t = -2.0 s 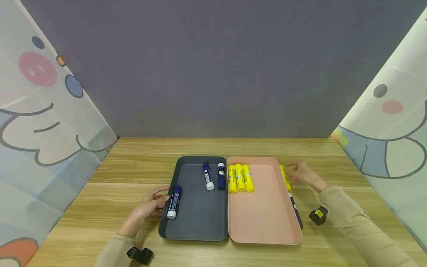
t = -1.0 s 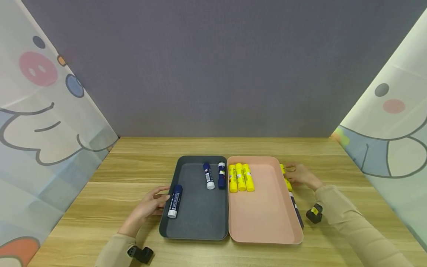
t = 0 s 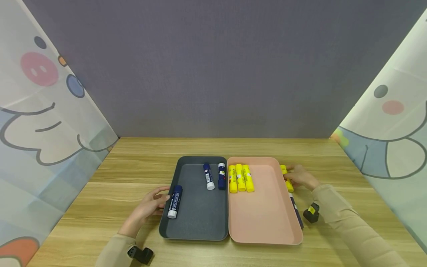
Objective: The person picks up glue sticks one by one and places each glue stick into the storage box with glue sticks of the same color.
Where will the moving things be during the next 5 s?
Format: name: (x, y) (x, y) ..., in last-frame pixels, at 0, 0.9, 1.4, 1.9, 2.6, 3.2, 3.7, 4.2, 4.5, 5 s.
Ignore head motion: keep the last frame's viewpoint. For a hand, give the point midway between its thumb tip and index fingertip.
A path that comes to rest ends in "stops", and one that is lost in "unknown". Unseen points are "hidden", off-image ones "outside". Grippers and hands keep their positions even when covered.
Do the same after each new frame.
yellow glue stick: (287, 179) (289, 172) (284, 170) (277, 170) (267, 172) (262, 174) (260, 175) (260, 175) (258, 176) (271, 175)
right hand: (288, 176) (291, 169) (285, 165) (277, 166) (267, 167) (261, 168) (258, 169) (260, 172) (261, 172) (266, 171)

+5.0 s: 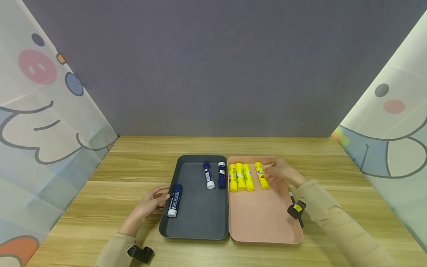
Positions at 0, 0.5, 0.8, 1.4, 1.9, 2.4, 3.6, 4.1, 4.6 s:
right hand: (266, 170) (271, 170) (277, 171) (289, 176) (296, 186) (297, 195) (298, 204) stops

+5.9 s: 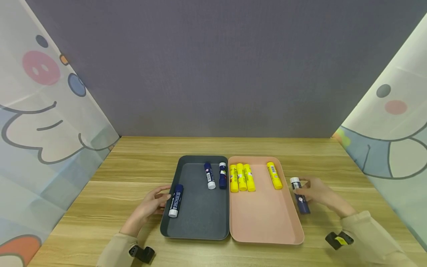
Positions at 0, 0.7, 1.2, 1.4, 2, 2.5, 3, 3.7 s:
navy glue stick with white end: (300, 196) (282, 186) (268, 180) (262, 180) (241, 179) (225, 183) (211, 185) (198, 188)
right hand: (302, 189) (282, 179) (266, 173) (258, 172) (237, 173) (221, 176) (205, 180) (192, 186)

